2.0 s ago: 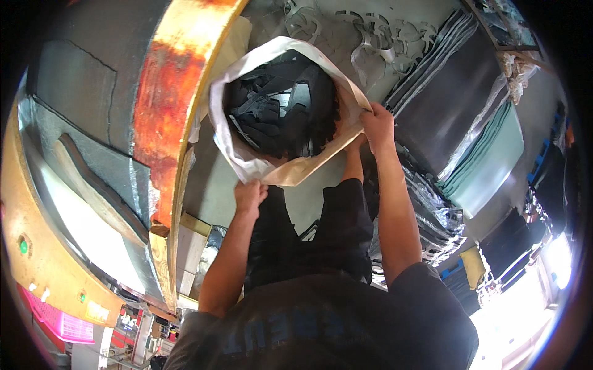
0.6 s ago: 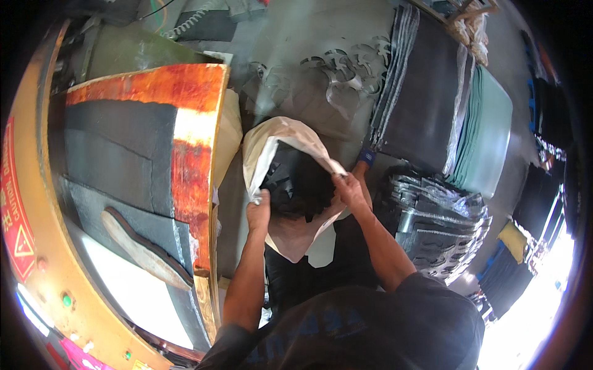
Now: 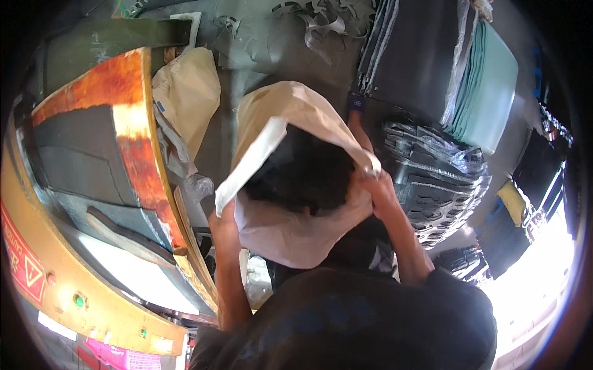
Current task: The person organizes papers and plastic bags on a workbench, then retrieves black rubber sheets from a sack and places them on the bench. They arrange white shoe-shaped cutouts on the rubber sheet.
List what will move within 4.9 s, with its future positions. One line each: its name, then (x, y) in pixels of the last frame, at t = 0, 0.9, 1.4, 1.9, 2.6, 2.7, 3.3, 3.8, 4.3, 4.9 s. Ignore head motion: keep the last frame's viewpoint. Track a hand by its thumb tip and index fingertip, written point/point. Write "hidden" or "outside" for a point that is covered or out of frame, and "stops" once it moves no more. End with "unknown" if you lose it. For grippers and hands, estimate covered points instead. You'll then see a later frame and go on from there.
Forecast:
brown paper sack filled with black rubber pieces: (296, 171) (303, 154) (314, 151) (300, 154) (300, 145) (304, 154) (287, 138) (296, 148) (298, 168) (325, 291)
left hand: (231, 197)/(231, 191) (260, 166)/(254, 161) (260, 175)/(255, 174) (250, 140)/(248, 135) (255, 116)/(257, 111) (273, 82)/(266, 91) (256, 105)/(249, 95) (286, 130)/(262, 123) (271, 136)/(258, 127) (325, 291)/(310, 283)
right hand: (355, 180)/(353, 171) (340, 158)/(345, 161) (337, 173)/(341, 167) (325, 192)/(334, 189) (284, 204)/(292, 201) (310, 201)/(302, 194) (292, 182)/(285, 181) (285, 196)/(282, 195) (302, 207)/(293, 200) (312, 308)/(305, 303)

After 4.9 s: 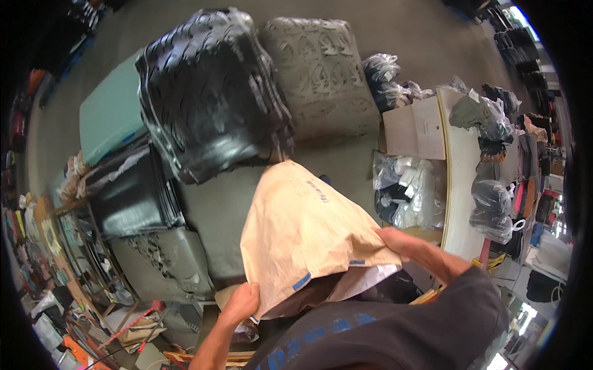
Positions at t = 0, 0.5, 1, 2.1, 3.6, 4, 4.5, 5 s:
brown paper sack filled with black rubber pieces: (310, 236) (392, 179) (375, 22) outside outside outside outside outside
left hand: (256, 281)/(255, 292) (353, 185)/(333, 202) (325, 23)/(317, 41) outside outside outside outside outside
right hand: (370, 229)/(359, 240) (445, 228)/(427, 228) (444, 41)/(431, 51) outside outside outside outside outside

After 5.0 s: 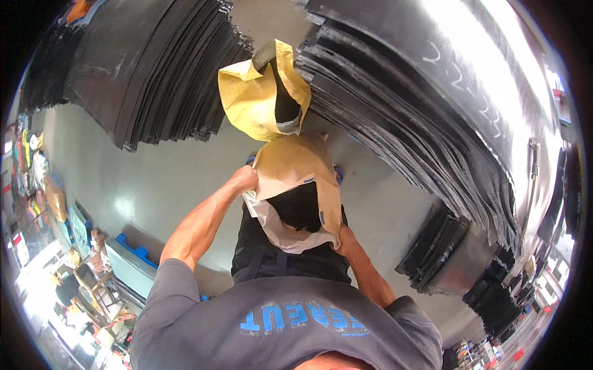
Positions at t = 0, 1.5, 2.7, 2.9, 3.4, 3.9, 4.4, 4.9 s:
brown paper sack filled with black rubber pieces: (295, 190) (314, 155) (317, 177) (320, 184) (328, 180) (330, 148) (325, 135) (325, 135)
left hand: (253, 172)/(250, 178) (301, 301)/(305, 301) (304, 215)/(309, 213) (317, 227)/(321, 229) (312, 220)/(321, 223) (304, 152)/(311, 153) (284, 191)/(293, 192) (330, 286)/(337, 285)
right hand: (334, 220)/(327, 219) (356, 184)/(357, 192) (341, 159)/(345, 153) (344, 172)/(347, 167) (358, 154)/(361, 155) (349, 111)/(357, 110) (396, 186)/(393, 193) (360, 148)/(360, 147)

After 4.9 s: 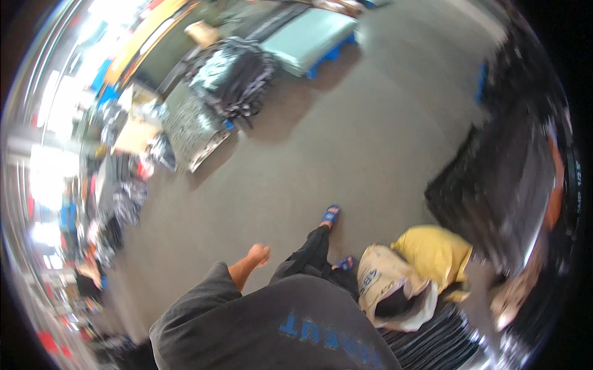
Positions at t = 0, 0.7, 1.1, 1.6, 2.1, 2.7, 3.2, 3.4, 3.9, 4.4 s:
left hand: (268, 249)/(268, 257) (220, 246)/(224, 248) (191, 194)/(194, 197) (174, 183)/(175, 184) (147, 145)/(147, 146) (137, 97)/(136, 99) (166, 51)/(165, 54) (182, 39)/(182, 41) (200, 36)/(204, 33) (190, 41)/(189, 41)
right hand: (376, 306)/(375, 305) (293, 193)/(297, 196) (272, 170)/(276, 171) (179, 99)/(180, 101) (166, 88)/(168, 89) (170, 87)/(170, 87) (183, 40)/(184, 42) (188, 30)/(189, 31) (203, 33)/(204, 34) (211, 33)/(212, 35)

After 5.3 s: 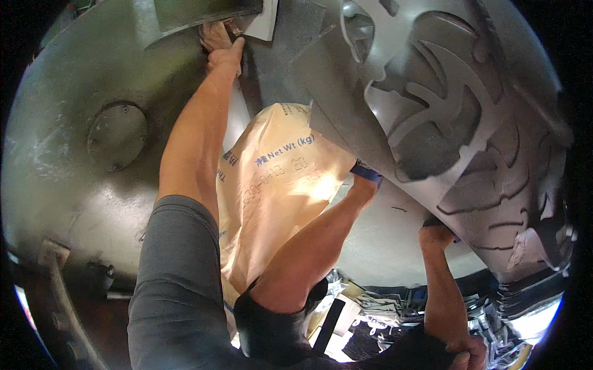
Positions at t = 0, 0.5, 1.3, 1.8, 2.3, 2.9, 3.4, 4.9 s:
empty crumpled brown paper sack: (217, 37) (221, 39) (212, 79) (211, 83) (253, 163) hidden outside outside
left hand: (241, 43)/(221, 59) (223, 58)/(215, 57) (204, 94)/(208, 83) (249, 107)/(241, 102) (324, 203)/(322, 193) outside (295, 355)/(334, 346) outside
right hand: (429, 213)/(438, 206) (431, 216)/(436, 212) (434, 231)/(441, 226) (456, 353)/(455, 338) (442, 339)/(439, 329) outside unknown

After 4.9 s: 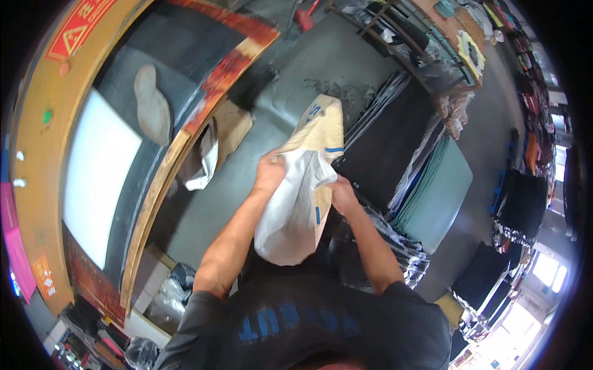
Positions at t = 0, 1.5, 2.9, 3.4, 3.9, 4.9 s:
empty crumpled brown paper sack: (301, 185) (353, 163) (291, 223) (298, 238) (284, 211) (330, 193)
left hand: (279, 156)/(278, 157) (344, 146)/(353, 120) (289, 212)/(294, 181) (294, 193)/(302, 203) (253, 142)/(248, 149) (297, 213)/(294, 180)
right hand: (329, 182)/(324, 174) (349, 168)/(341, 166) (315, 204)/(309, 203) (346, 216)/(367, 196) (338, 202)/(324, 192) (355, 193)/(342, 179)

